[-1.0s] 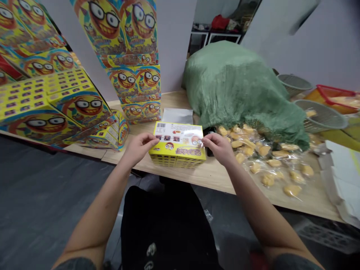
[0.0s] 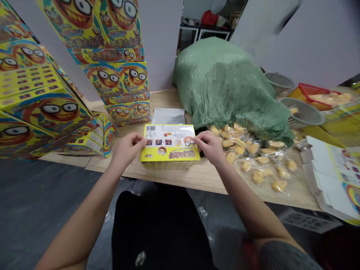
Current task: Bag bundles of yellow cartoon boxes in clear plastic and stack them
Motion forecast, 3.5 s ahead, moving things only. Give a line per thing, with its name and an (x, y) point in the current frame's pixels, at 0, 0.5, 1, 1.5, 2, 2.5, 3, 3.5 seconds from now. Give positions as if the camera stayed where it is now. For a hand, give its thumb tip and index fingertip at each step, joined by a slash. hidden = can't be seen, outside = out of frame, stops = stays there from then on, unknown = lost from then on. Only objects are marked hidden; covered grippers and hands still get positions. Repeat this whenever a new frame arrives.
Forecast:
right hand: (193, 138)/(194, 142) (194, 134)/(193, 138) (193, 135)/(192, 136) (192, 135)/(192, 138) (189, 137)/(188, 128) (189, 154)/(189, 145) (190, 135)/(189, 133) (192, 159)/(190, 147)

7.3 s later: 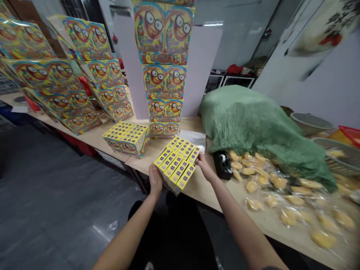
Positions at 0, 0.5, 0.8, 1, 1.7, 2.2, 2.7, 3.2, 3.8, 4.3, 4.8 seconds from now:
bundle of yellow cartoon boxes: (177, 164) (178, 167) (187, 165) stops
clear plastic bag: hidden hidden hidden hidden (191, 139) (196, 128) (207, 113) (222, 132) (153, 198) (115, 174) (86, 154)
left hand: (153, 169)/(157, 164) (170, 143)/(171, 147) (167, 160)/(178, 162) (172, 172)/(179, 181) (169, 185)/(169, 192) (199, 138)/(197, 135) unknown
right hand: (197, 159)/(196, 149) (201, 168)/(203, 159) unknown

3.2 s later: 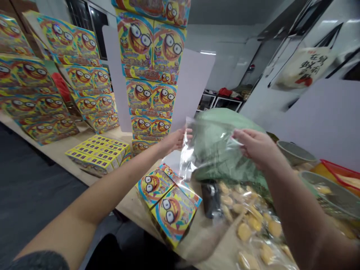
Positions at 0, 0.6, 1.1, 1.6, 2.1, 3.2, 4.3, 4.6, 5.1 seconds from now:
clear plastic bag: (211, 169) outside (26, 251) outside outside outside outside outside hidden
left hand: (192, 133)/(194, 134) (116, 194)/(103, 196) unknown
right hand: (234, 131)/(232, 140) (116, 236)/(131, 196) unknown

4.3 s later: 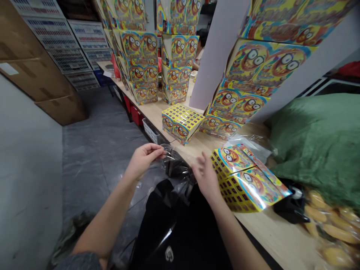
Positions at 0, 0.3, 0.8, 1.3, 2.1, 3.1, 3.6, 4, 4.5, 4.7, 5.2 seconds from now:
clear plastic bag: (160, 180) (155, 183) (124, 182) (137, 177) (138, 185) (160, 185) (150, 177) (149, 188) (149, 183) (154, 176) (98, 164)
left hand: (163, 147)/(162, 148) (176, 158)/(179, 155) (180, 165)/(186, 163) (181, 166)/(185, 163) (175, 165)/(165, 142) (179, 160)/(185, 156) (178, 164)/(185, 161) (179, 163)/(184, 160) (179, 164)/(185, 162) (175, 160)/(177, 159) (60, 172)/(59, 171)
right hand: (195, 162)/(197, 156) (183, 161)/(178, 154) (187, 161)/(181, 164) (186, 166)/(182, 161) (184, 162)/(180, 164) (186, 157)/(181, 153) (187, 159)/(182, 164) (184, 163)/(183, 158) (187, 162)/(183, 163) (190, 156)/(189, 157) (189, 147)/(189, 146)

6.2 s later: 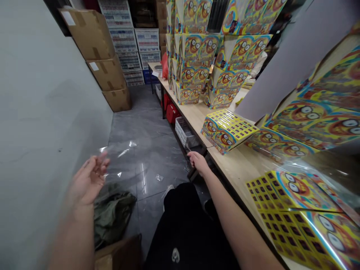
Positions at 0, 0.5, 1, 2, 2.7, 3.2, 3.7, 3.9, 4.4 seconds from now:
clear plastic bag: (135, 164) (140, 176) (186, 191) (301, 237) (310, 221) (305, 220) (302, 218) (300, 219) (300, 220)
left hand: (96, 161)/(97, 160) (175, 174)/(178, 170) (232, 212)/(243, 203) (335, 193)/(315, 193) (326, 172)/(306, 166) (323, 168)/(306, 166) (318, 168)/(301, 164) (315, 166)/(299, 164) (309, 166)/(297, 165)
right hand: (187, 159)/(183, 159) (189, 184)/(184, 179) (237, 194)/(231, 182) outside outside outside outside outside outside

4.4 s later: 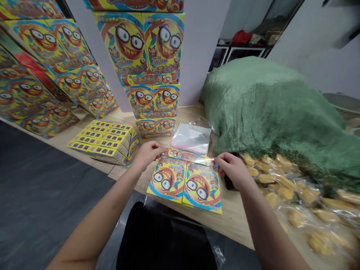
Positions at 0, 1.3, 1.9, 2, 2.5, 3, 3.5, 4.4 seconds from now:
clear plastic bag: (177, 208) (179, 203) (181, 200) (181, 201) (181, 199) (180, 200) (180, 197) (182, 191)
left hand: (166, 149)/(161, 152) (173, 148)/(170, 147) (172, 147)/(172, 139) (177, 148)/(179, 143) (182, 155)/(187, 154) (182, 155)/(186, 153) (180, 153)/(183, 151) (171, 148)/(176, 144)
right hand: (214, 159)/(217, 164) (175, 168)/(178, 149) (223, 162)/(221, 154) (219, 157)/(216, 153) (215, 160)/(214, 159) (213, 172)/(222, 182) (212, 165)/(217, 169) (211, 154)/(212, 156)

